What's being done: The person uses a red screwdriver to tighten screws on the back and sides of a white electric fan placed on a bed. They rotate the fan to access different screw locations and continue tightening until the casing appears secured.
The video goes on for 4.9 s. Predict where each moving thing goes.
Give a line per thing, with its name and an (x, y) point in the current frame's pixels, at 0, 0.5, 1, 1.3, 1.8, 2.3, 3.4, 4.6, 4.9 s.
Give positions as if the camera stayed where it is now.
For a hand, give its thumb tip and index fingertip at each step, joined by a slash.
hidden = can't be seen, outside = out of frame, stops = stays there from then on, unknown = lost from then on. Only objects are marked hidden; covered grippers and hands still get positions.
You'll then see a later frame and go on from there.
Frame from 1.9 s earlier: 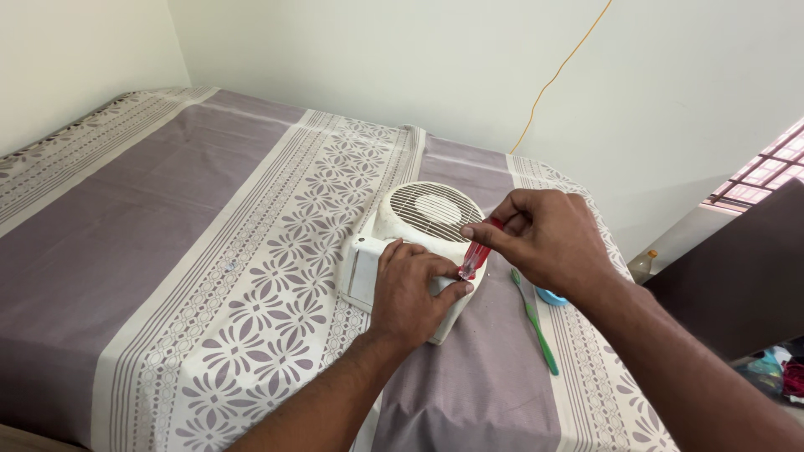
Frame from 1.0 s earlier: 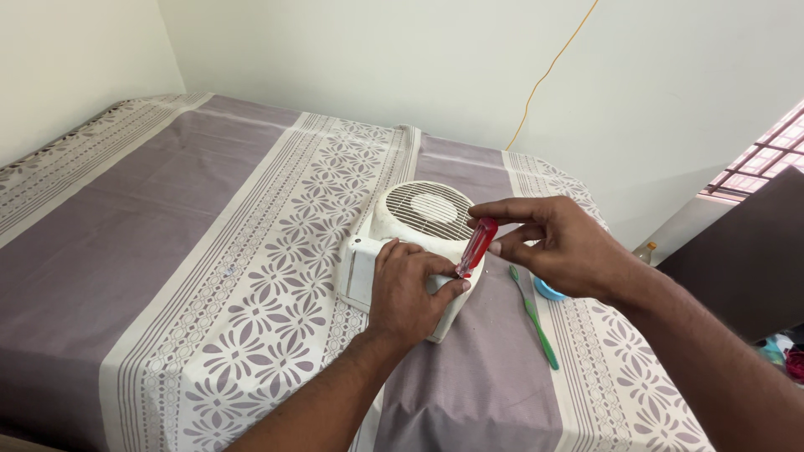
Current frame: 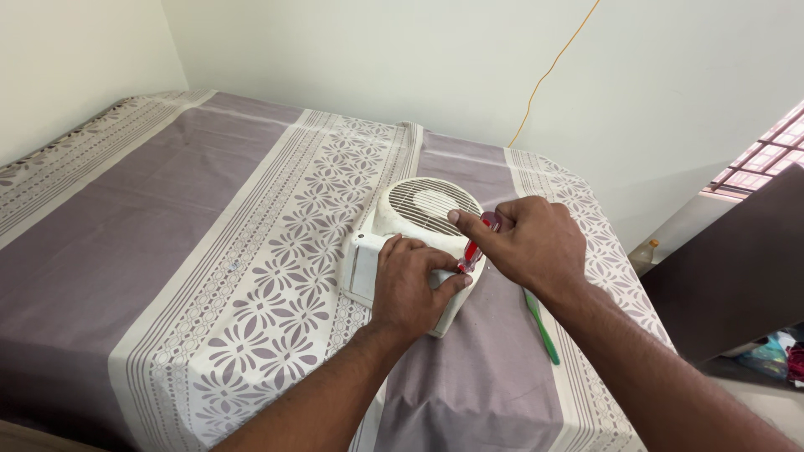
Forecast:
white electric fan: (411, 239) (411, 239) (411, 239) (411, 239) (411, 239) (411, 239) (418, 251) (449, 251) (458, 232)
red-handled screwdriver: (474, 250) (473, 250) (472, 250) (482, 234) (567, 176) (530, 282) (511, 329) (506, 317) (506, 317)
left hand: (468, 280)/(459, 270) (470, 282)/(458, 270) (466, 283)/(456, 274) (474, 267)/(463, 259) (535, 200)/(511, 185) (529, 289)/(514, 261) (494, 263)/(471, 230) (389, 229)/(379, 238) (381, 208)/(383, 220)
right hand: (454, 219)/(504, 256) (483, 243)/(480, 200) (468, 246)/(485, 232) (475, 221)/(493, 216) (599, 150)/(601, 161) (546, 305)/(553, 298) (500, 295)/(503, 295) (516, 253)/(506, 257) (533, 216)/(527, 232)

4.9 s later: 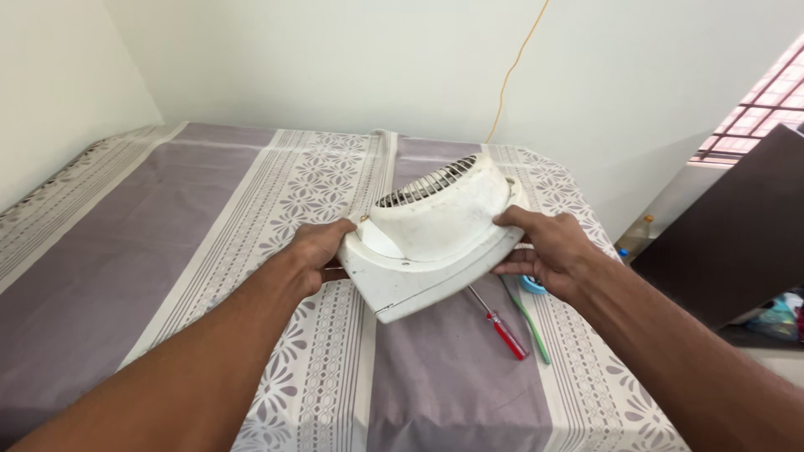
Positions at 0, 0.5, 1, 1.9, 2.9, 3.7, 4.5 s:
white electric fan: (433, 239) (418, 215) (402, 211) (361, 218) (346, 218) (341, 203) (343, 222)
left hand: (353, 224)/(358, 235) (339, 227)/(354, 203) (354, 187)/(358, 180) (302, 233)/(281, 200) (281, 228)/(269, 212) (275, 202)/(269, 197) (280, 240)/(262, 224)
right hand: (501, 217)/(500, 231) (440, 183)/(492, 168) (400, 166)/(469, 145) (422, 219)/(437, 195) (409, 203)/(417, 190) (402, 181)/(409, 176) (416, 231)/(420, 221)

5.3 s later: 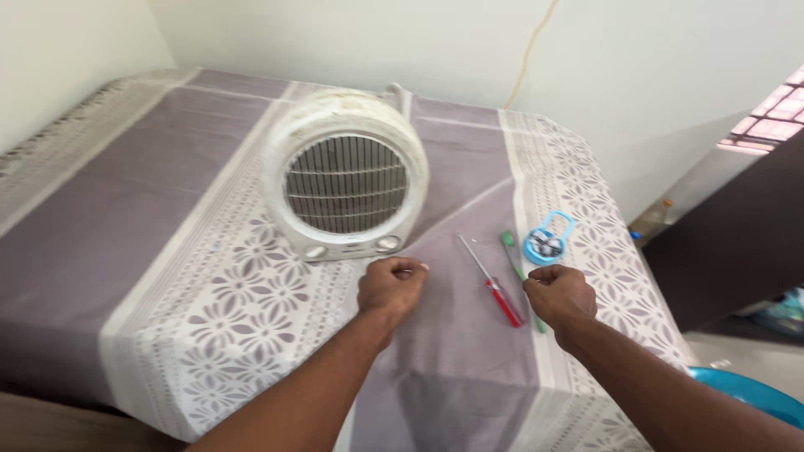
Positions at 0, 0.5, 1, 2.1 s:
red-handled screwdriver: (494, 286) (493, 293) (470, 286) (462, 287)
green toothbrush: (521, 276) (514, 281) (483, 275) (474, 281)
left hand: (426, 272)/(420, 273) (498, 306)/(488, 287) (463, 303)/(458, 286) (419, 240)/(417, 229)
right hand: (528, 289)/(534, 281) (519, 314)/(513, 300) (479, 311)/(476, 296) (490, 239)/(494, 230)

